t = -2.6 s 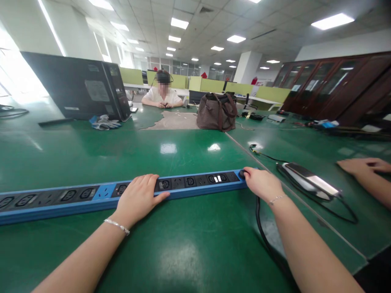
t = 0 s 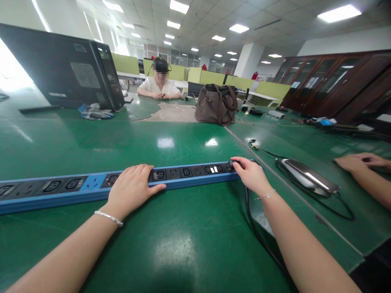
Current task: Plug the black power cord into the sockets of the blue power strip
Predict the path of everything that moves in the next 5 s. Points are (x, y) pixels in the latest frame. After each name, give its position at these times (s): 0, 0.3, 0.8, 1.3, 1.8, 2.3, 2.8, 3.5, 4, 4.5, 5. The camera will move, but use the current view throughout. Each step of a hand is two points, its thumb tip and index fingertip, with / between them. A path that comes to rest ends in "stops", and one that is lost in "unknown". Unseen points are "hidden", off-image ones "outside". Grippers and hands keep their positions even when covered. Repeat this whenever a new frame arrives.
black power cord with plug: (248, 212) (248, 211) (248, 211) (250, 210) (247, 211) (245, 210) (244, 211) (241, 216) (252, 215) (221, 219) (220, 217)
right hand: (234, 163)/(230, 160) (235, 163)/(231, 160) (234, 163)/(231, 160) (234, 163)/(231, 160) (231, 165)/(229, 162) (231, 165)/(228, 162) (231, 165)/(228, 163) (231, 164)/(229, 161) (255, 152)/(254, 147) (203, 167)/(202, 165) (202, 165)/(201, 164)

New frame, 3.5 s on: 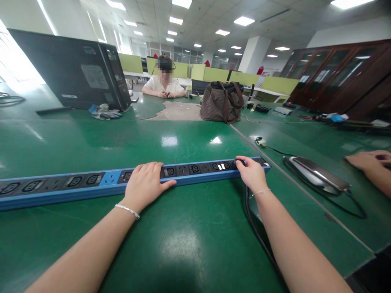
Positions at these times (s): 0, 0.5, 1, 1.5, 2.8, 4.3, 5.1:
black power cord with plug: (248, 212) (261, 211) (230, 214) (229, 212) (221, 215) (177, 236) (172, 231)
right hand: (238, 161)/(236, 159) (263, 150)/(262, 145) (212, 165)/(210, 163) (211, 163)/(209, 162) (206, 166)/(205, 164) (161, 168)/(161, 165) (154, 168)/(156, 166)

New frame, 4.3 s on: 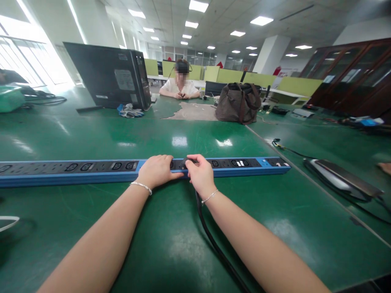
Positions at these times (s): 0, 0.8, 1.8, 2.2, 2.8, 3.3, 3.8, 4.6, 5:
black power cord with plug: (202, 220) (196, 216) (197, 216) (195, 216) (194, 217) (191, 215) (191, 215) (186, 202) (187, 207)
left hand: (183, 174)/(171, 164) (184, 174)/(172, 164) (184, 174)/(172, 164) (182, 172)/(172, 164) (178, 171)/(173, 163) (178, 172)/(173, 164) (178, 171)/(173, 163) (176, 163)/(175, 157) (187, 161)/(180, 163)
right hand: (188, 160)/(187, 158) (180, 160)/(181, 158) (184, 157)/(185, 158) (183, 158)/(184, 158) (180, 161)/(181, 160) (180, 164)/(181, 161) (180, 163)/(180, 161) (188, 176)/(190, 159) (188, 173)/(190, 159)

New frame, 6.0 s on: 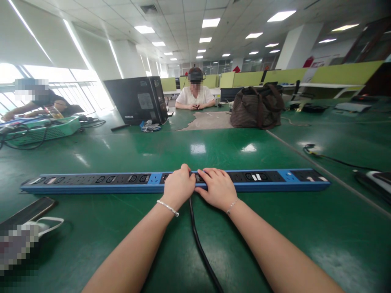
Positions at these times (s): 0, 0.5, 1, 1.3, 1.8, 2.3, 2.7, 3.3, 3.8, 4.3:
black power cord with plug: (194, 228) (168, 222) (146, 228) (148, 228) (148, 229) (148, 232) (150, 234) (154, 241) (158, 244) (161, 246)
left hand: (191, 172)/(189, 172) (174, 157)/(170, 159) (155, 171)/(151, 174) (155, 171)/(151, 173) (155, 173)/(152, 174) (158, 174)/(154, 173) (158, 175)/(154, 175) (158, 175)/(154, 175) (158, 173)/(149, 174) (155, 167)/(148, 170)

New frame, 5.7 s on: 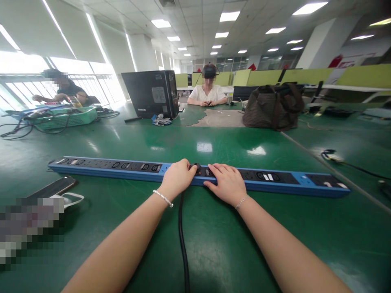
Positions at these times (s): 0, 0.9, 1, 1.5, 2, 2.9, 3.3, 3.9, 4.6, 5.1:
black power cord with plug: (181, 223) (188, 220) (188, 219) (186, 215) (187, 213) (183, 209) (180, 208) (186, 214) (187, 212) (189, 204)
left hand: (196, 166)/(191, 172) (202, 166)/(195, 166) (202, 166)/(195, 167) (201, 166)/(195, 166) (199, 165)/(194, 165) (199, 166)/(193, 166) (196, 164)/(194, 167) (200, 167)/(197, 167) (201, 167)/(199, 167) (194, 162)/(193, 168)
right hand: (206, 182)/(209, 166) (206, 182)/(209, 167) (206, 182)/(209, 167) (206, 182)/(209, 167) (205, 183)/(209, 167) (205, 183)/(208, 167) (205, 183)/(208, 166) (205, 183)/(208, 167) (206, 182)/(208, 167) (202, 183)/(199, 164)

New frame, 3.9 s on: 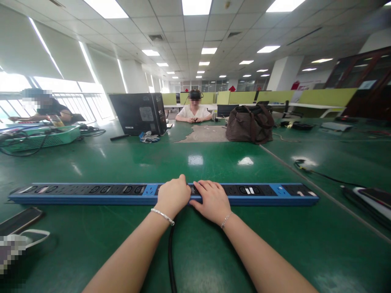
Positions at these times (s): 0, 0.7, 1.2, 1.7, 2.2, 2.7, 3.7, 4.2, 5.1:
black power cord with plug: (170, 240) (172, 237) (174, 228) (175, 230) (176, 231) (175, 233) (201, 227) (261, 229) (249, 244)
left hand: (185, 185)/(182, 185) (186, 186)/(185, 185) (179, 180)/(178, 187) (174, 186)/(177, 186) stops
right hand: (191, 202)/(194, 184) (191, 201)/(193, 184) (187, 202)/(184, 183) (182, 191)/(181, 187) (184, 192)/(181, 186) (183, 193)/(180, 184) (203, 166)/(202, 155) (236, 174)/(231, 173) (236, 188)/(233, 182)

